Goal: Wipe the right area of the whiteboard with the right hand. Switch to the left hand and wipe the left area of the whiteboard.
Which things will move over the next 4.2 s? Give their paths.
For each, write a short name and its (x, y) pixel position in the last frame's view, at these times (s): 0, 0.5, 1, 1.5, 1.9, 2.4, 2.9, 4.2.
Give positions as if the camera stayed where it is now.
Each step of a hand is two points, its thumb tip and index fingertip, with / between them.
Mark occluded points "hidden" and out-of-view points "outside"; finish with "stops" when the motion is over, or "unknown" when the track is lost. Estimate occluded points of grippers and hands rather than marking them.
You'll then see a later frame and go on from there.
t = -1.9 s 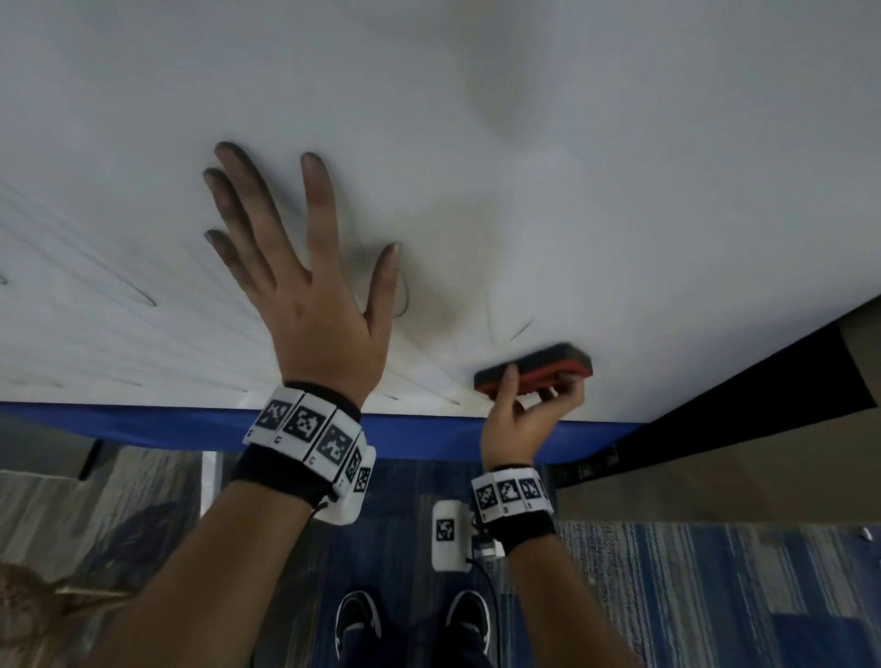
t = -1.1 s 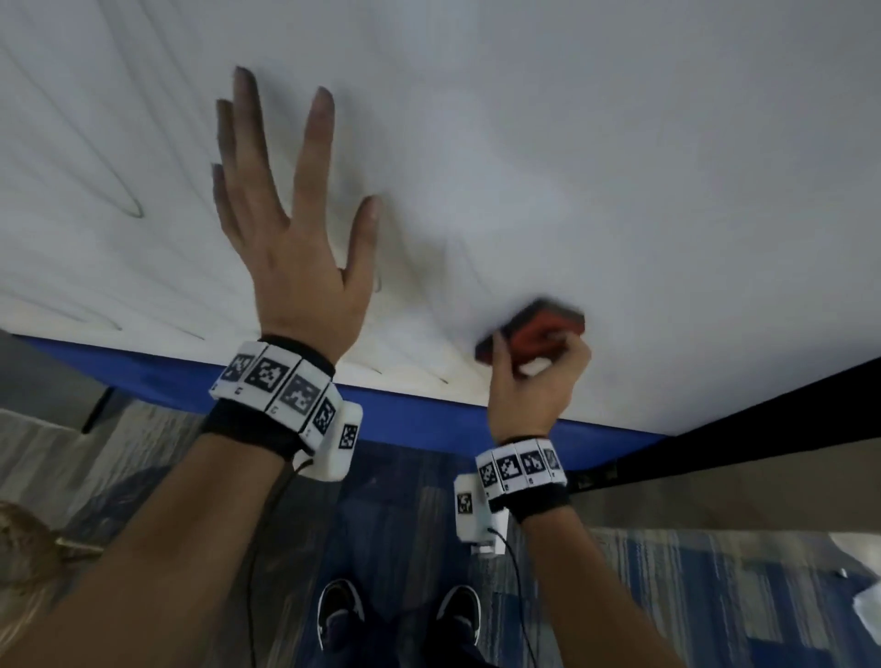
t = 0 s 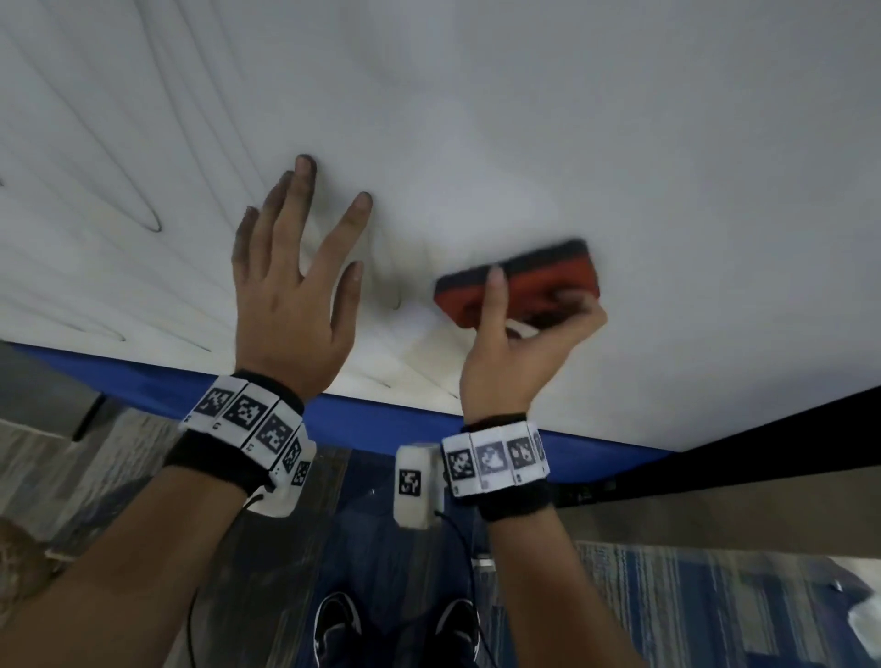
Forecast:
red whiteboard eraser: (518, 285) (515, 323) (479, 412) (432, 271) (442, 339) (414, 385) (398, 346) hidden
left hand: (353, 261)/(351, 199) (337, 222)/(315, 149) (318, 233)/(317, 168) (263, 215)/(279, 131) (278, 213)/(284, 128) (281, 248)/(305, 164) (272, 259)/(311, 179) unknown
right hand: (498, 275)/(551, 294) (493, 316)/(543, 326) (463, 410)/(492, 410) (392, 275)/(450, 288) (423, 338)/(463, 355) (405, 380)/(432, 386) (373, 336)/(414, 353) unknown

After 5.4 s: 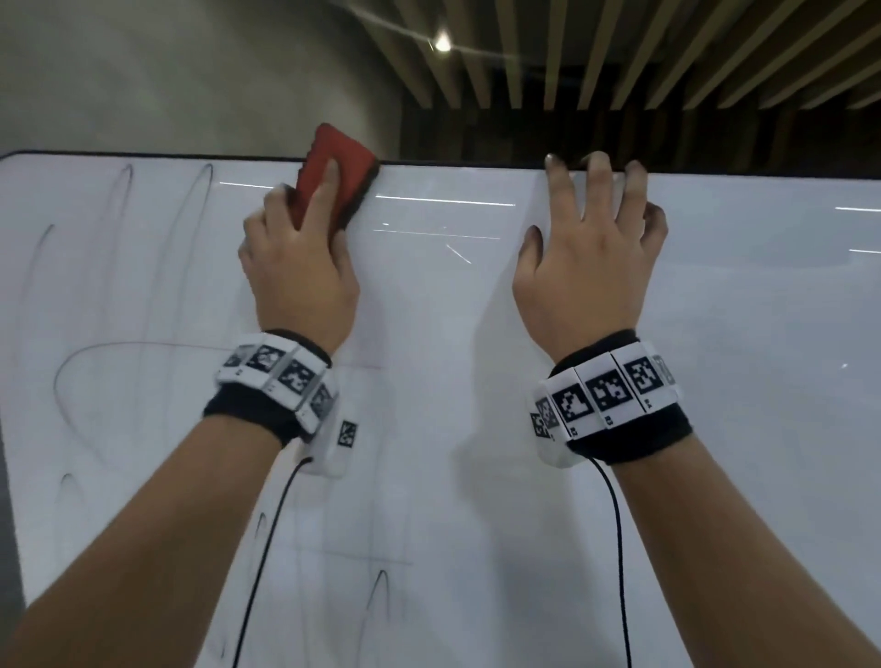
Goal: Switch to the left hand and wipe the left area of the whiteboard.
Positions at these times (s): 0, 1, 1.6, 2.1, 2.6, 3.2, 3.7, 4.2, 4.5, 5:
red whiteboard eraser: (330, 183) (391, 325) (303, 234) (230, 195) (191, 195) (292, 311) (412, 490) (430, 524) (329, 428) (352, 508)
left hand: (335, 234)/(321, 167) (373, 363)/(394, 313) (298, 281)/(297, 224) (243, 235)/(214, 179) (209, 236)/(177, 176) (295, 356)/(287, 303) (385, 518)/(412, 478) (420, 561)/(431, 516) (335, 469)/(317, 419) (333, 534)/(359, 501)
right hand: (543, 227)/(568, 161) (532, 231)/(570, 160) (525, 229)/(568, 160) (438, 278)/(478, 199) (416, 283)/(462, 205) (435, 304)/(458, 228) (473, 392)/(474, 319) (490, 435)/(481, 364) (492, 446)/(483, 375) (468, 480)/(462, 422)

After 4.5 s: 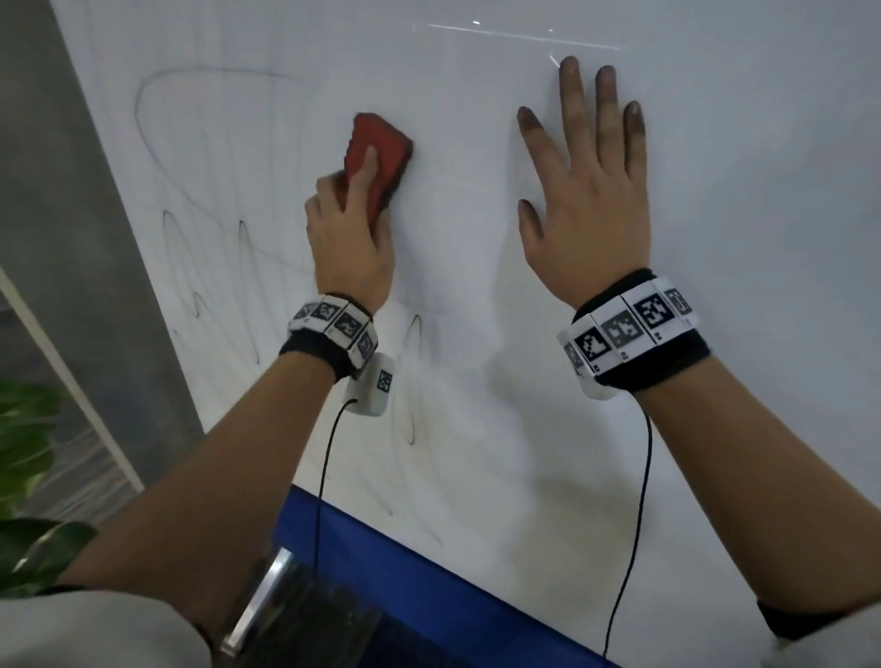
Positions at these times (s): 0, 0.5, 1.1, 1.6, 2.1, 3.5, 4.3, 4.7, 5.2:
red whiteboard eraser: (374, 168) (395, 257) outside outside outside outside outside outside outside
left hand: (379, 212)/(364, 156) (379, 278)/(401, 248) (278, 36)/outside outside outside (195, 4)/outside (151, 22)/outside (224, 43)/outside (246, 51)/outside
right hand: (535, 196)/(540, 106) (505, 231)/(507, 167) (390, 127)/(380, 44) (334, 39)/outside (325, 29)/outside outside (297, 17)/outside (336, 35)/outside (339, 38)/outside

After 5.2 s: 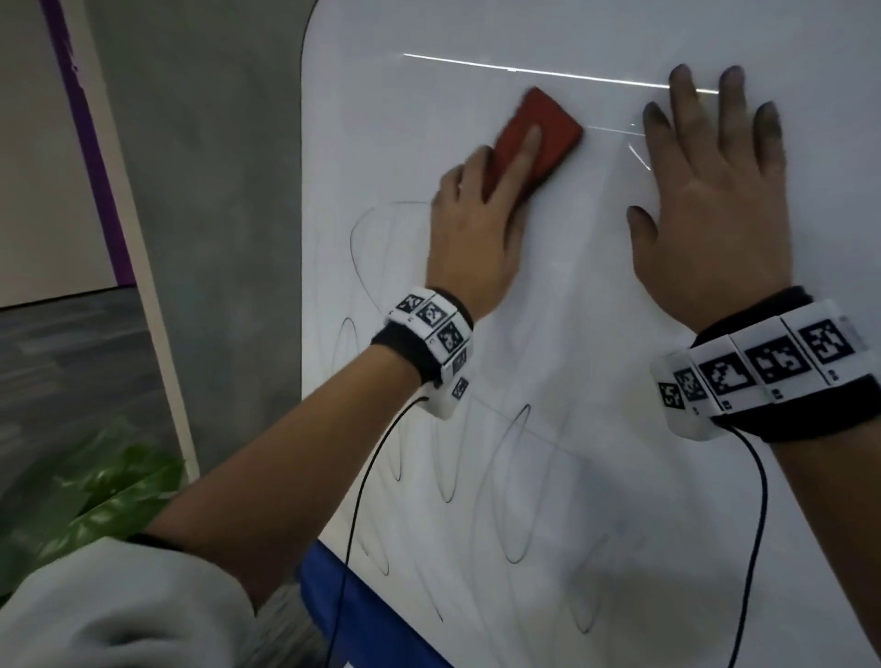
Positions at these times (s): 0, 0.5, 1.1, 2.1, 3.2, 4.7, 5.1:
red whiteboard eraser: (529, 150) (528, 152) (313, 254) (441, 234) (411, 212) (417, 278) (605, 329)
left hand: (519, 201)/(519, 141) (517, 208)/(520, 141) (325, 254)/(294, 241) (452, 264)/(423, 215) (425, 235)/(389, 193) (437, 291)/(394, 260) (615, 362)/(587, 305)
right hand: (645, 202)/(675, 101) (606, 200)/(671, 101) (606, 206)/(664, 120) (581, 242)/(606, 169) (580, 261)/(597, 188) (714, 393)/(750, 317) (712, 405)/(744, 337)

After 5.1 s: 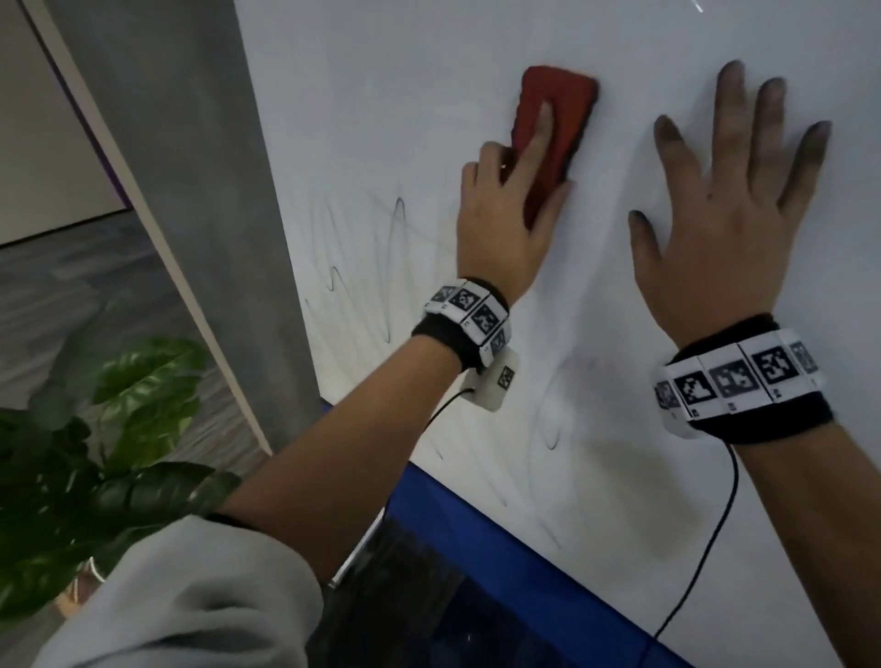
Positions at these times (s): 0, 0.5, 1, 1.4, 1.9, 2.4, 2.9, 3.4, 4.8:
red whiteboard eraser: (548, 140) (441, 168) (395, 173) (380, 215) (415, 228) (450, 238) (532, 310) (653, 395) (558, 534)
left hand: (558, 178)/(529, 116) (465, 198)/(427, 156) (413, 176)/(370, 160) (395, 219)/(355, 209) (437, 239)/(398, 214) (475, 260)/(443, 225) (543, 335)/(524, 298) (662, 430)/(644, 387) (560, 519)/(538, 526)
right hand: (649, 207)/(684, 121) (645, 216)/(680, 129) (649, 226)/(678, 140) (668, 246)/(686, 160) (674, 281)/(685, 199) (714, 334)/(711, 265) (739, 383)/(722, 319) (752, 429)/(751, 365) (719, 479)/(734, 427)

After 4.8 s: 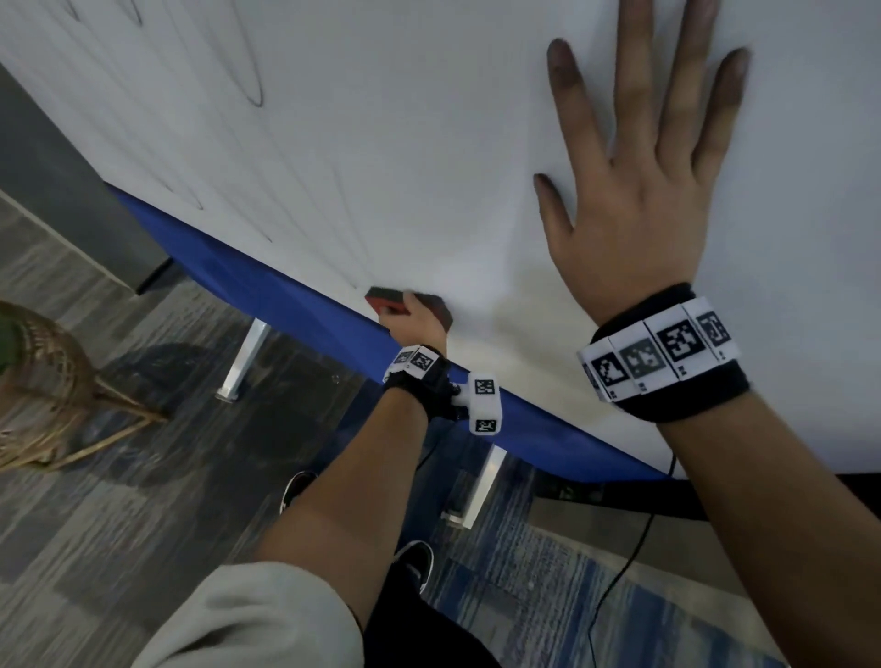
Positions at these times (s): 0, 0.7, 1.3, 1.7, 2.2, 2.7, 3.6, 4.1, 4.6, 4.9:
red whiteboard eraser: (409, 307) (432, 287) (364, 248) (362, 300) (358, 267) (310, 76) outside outside (269, 130) (312, 253)
left hand: (408, 288)/(389, 302) (439, 286)/(404, 289) (371, 246)/(338, 247) (364, 284)/(348, 294) (368, 256)/(338, 262) (341, 84)/(272, 67) outside outside (274, 117)/(237, 127) (311, 238)/(291, 250)
right hand: (564, 163)/(589, 41) (554, 233)/(540, 146) (556, 277)/(502, 216) (548, 282)/(499, 220) (540, 290)/(489, 238) (475, 98)/outside (482, 161)/(436, 57) (446, 26)/outside (418, 51)/outside (428, 108)/outside

